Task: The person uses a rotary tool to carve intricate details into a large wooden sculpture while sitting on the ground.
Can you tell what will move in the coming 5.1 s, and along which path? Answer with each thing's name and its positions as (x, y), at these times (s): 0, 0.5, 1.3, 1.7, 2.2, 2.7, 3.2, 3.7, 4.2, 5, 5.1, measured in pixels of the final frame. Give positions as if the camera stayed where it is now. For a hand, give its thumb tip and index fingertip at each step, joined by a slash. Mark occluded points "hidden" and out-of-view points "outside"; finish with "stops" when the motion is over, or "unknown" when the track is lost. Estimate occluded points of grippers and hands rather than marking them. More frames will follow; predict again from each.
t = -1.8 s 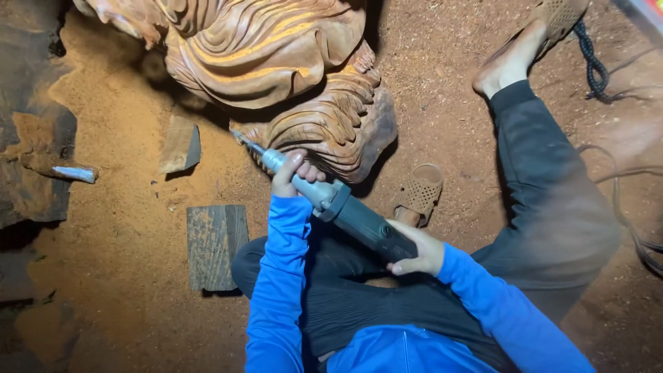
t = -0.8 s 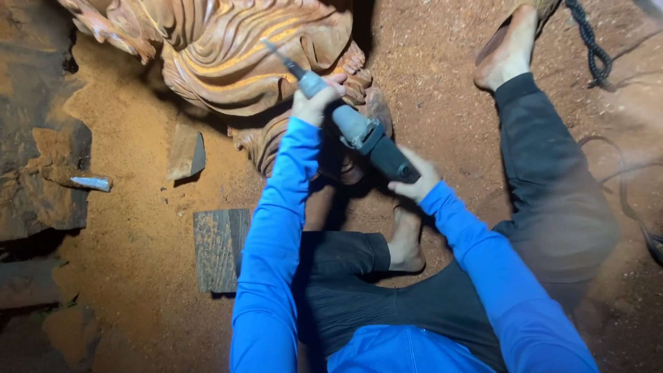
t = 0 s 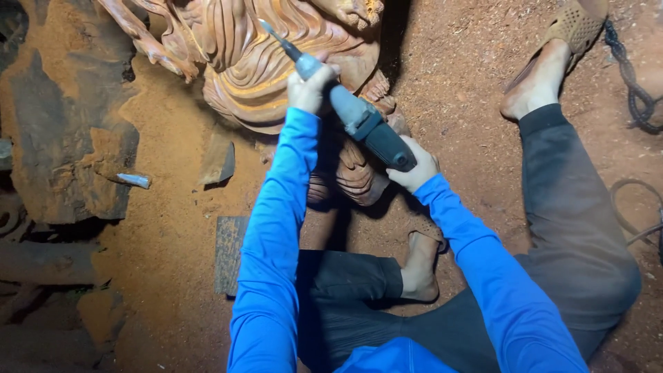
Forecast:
grey and teal rotary carving tool: (357, 117) (358, 101) (406, 194) (434, 199) (428, 251) (396, 241) (422, 250) (472, 227) (463, 208) stops
left hand: (336, 67)/(328, 53) (341, 40)/(328, 56) (412, 127)/(409, 113) (427, 129)/(436, 118) (422, 180)/(430, 180) (410, 196)/(416, 192) (406, 193)/(406, 193) (421, 175)/(408, 166) (410, 165)/(384, 152) stops
right hand: (389, 171)/(396, 138) (389, 169)/(394, 149) (422, 271)/(419, 256) (455, 292)/(478, 227) (449, 349)/(476, 281) (363, 313)/(375, 336) (460, 335)/(469, 273) (543, 305)/(535, 248) (545, 274)/(528, 221) (539, 277)/(522, 223) (536, 276)/(520, 223)

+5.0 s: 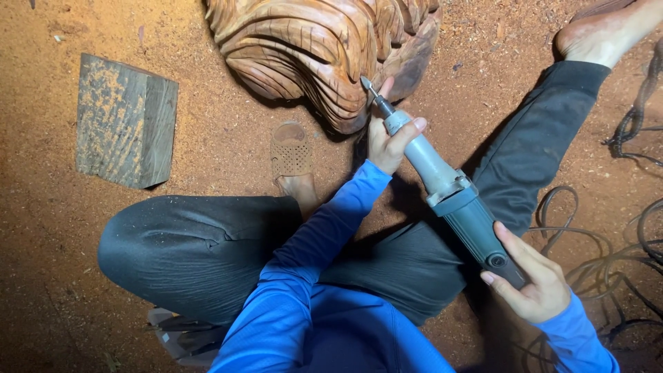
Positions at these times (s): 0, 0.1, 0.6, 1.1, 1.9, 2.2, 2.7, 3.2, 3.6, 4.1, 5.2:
grey and teal rotary carving tool: (450, 193) (449, 193) (449, 191) (454, 189) (423, 217) (379, 230) (343, 239) (337, 224) (315, 207) (302, 206) (298, 198)
left hand: (419, 122)/(389, 78) (420, 121)/(388, 77) (419, 120)/(390, 75) (422, 122)/(391, 77) (440, 146)/(440, 137) (390, 159)/(393, 158) (350, 166)/(356, 160) (384, 144)/(383, 141) (363, 136)/(352, 133) (347, 131)/(339, 131) (340, 120)/(335, 117)
right hand: (486, 276)/(501, 227) (485, 276)/(499, 227) (487, 274)/(501, 225) (494, 274)/(507, 224) (420, 298)/(452, 257) (428, 297)/(422, 283) outside (337, 262)/(331, 203) (323, 236)/(304, 200) (315, 230)/(260, 217) (300, 222)/(291, 182)

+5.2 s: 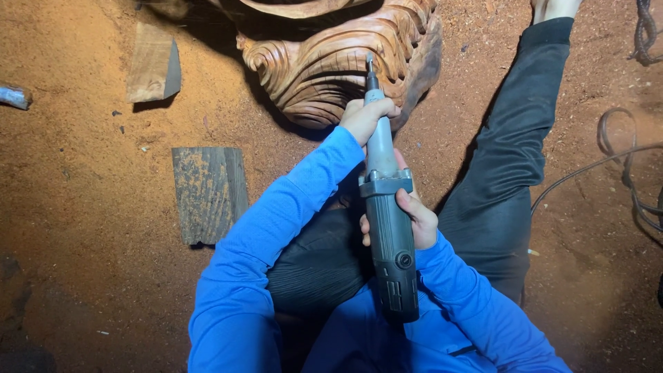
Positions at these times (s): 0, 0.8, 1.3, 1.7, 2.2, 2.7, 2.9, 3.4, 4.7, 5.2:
grey and teal rotary carving tool: (385, 183) (373, 183) (366, 183) (361, 183) (356, 182) (362, 187) (389, 193) (399, 194) (401, 183) (398, 181)
left hand: (394, 113)/(387, 116) (382, 105)/(367, 103) (373, 108)/(372, 108) (366, 109)/(369, 109) (356, 110)/(358, 111) (351, 111)/(364, 98) (396, 113)/(387, 113) (411, 121)/(384, 113) (409, 111)/(400, 117) (406, 106)/(400, 112)
right hand: (405, 188)/(384, 161) (381, 193)/(382, 150) (370, 197)/(375, 151) (363, 198)/(368, 152) (354, 197)/(361, 149) (360, 207)/(364, 150) (397, 210)/(397, 161) (424, 192)/(406, 159) (426, 182)/(409, 150) (419, 183)/(406, 147)

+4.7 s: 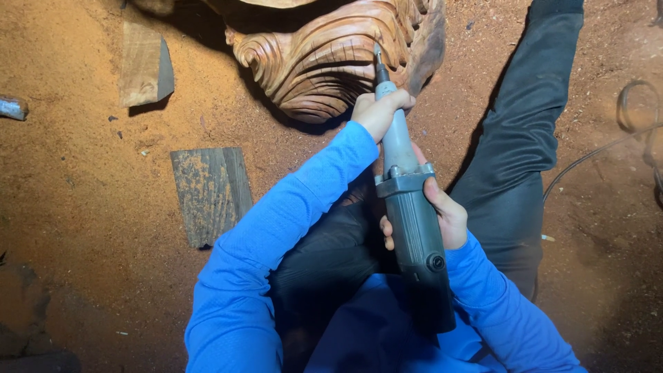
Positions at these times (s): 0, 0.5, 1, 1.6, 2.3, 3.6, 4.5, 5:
grey and teal rotary carving tool: (405, 181) (401, 179) (395, 180) (376, 181) (518, 163) (448, 203) (375, 196) (358, 192)
left hand: (409, 103)/(401, 110) (407, 98)/(401, 104) (397, 98)/(387, 98) (364, 97)/(372, 100) (494, 257)/(488, 245) (467, 81)/(478, 105) (386, 108)/(387, 115) (363, 109)/(370, 99)
right hand: (430, 182)/(411, 146) (423, 183)/(408, 144) (408, 183)/(398, 144) (381, 188)/(374, 148) (573, 210)/(480, 138) (460, 236)/(446, 155) (381, 210)/(380, 163) (352, 202)/(359, 157)

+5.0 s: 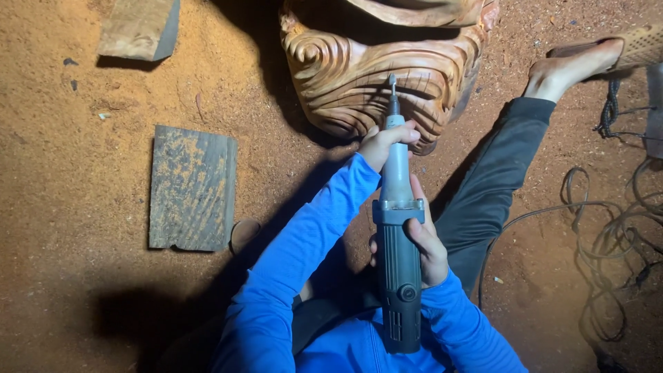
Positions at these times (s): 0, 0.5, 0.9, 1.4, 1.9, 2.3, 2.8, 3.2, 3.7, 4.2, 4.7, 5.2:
grey and teal rotary carving tool: (398, 211) (391, 211) (388, 211) (388, 209) (391, 208) (396, 207) (412, 207) (421, 210) (435, 213) (414, 198) (428, 200) (452, 209)
left hand: (418, 133)/(412, 125) (405, 134)/(412, 129) (394, 134)/(394, 143) (387, 133)/(388, 144) (383, 133)/(385, 143) (391, 131)/(391, 142) (418, 130)/(403, 135) (426, 134)/(408, 135) (424, 127)/(425, 120) (391, 125)/(393, 119) (411, 119)/(415, 114) (439, 114)/(433, 118)
right hand: (414, 221)/(413, 177) (399, 220)/(403, 176) (391, 224)/(397, 179) (391, 220)/(395, 176) (395, 218)/(396, 173) (402, 220)/(403, 173) (420, 222)/(418, 174) (439, 224)/(437, 178) (460, 222)/(437, 178) (429, 187)/(409, 158) (446, 197)/(429, 161) (477, 210)/(457, 170)

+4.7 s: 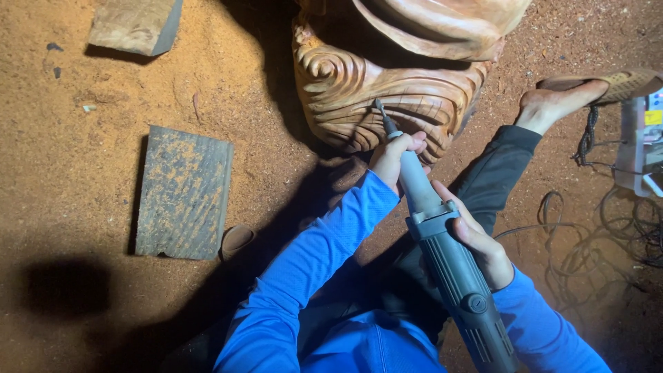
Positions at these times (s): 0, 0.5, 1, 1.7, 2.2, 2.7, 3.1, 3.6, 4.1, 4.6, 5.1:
grey and teal rotary carving tool: (433, 221) (456, 232) (465, 236) (462, 212) (486, 225) (471, 260) (406, 228) (407, 227) (429, 235) (432, 243) (429, 235)
left hand: (421, 140)/(422, 133) (446, 137)/(437, 139) (430, 156)/(428, 158) (428, 135)/(427, 134) (464, 141)/(457, 142) (478, 177)/(477, 163) (397, 166)/(409, 148) (410, 159)/(417, 153) (447, 167)/(452, 161) (450, 176)/(453, 163) (444, 169)/(444, 157)
right hand: (456, 223)/(437, 184) (489, 241)/(466, 197) (504, 332)/(508, 252) (505, 306)/(504, 231) (522, 325)/(526, 251) (475, 350)/(497, 290) (417, 292)/(430, 248) (408, 293)/(429, 248) (420, 301)/(449, 258) (423, 306)/(450, 266) (422, 300)/(448, 259)

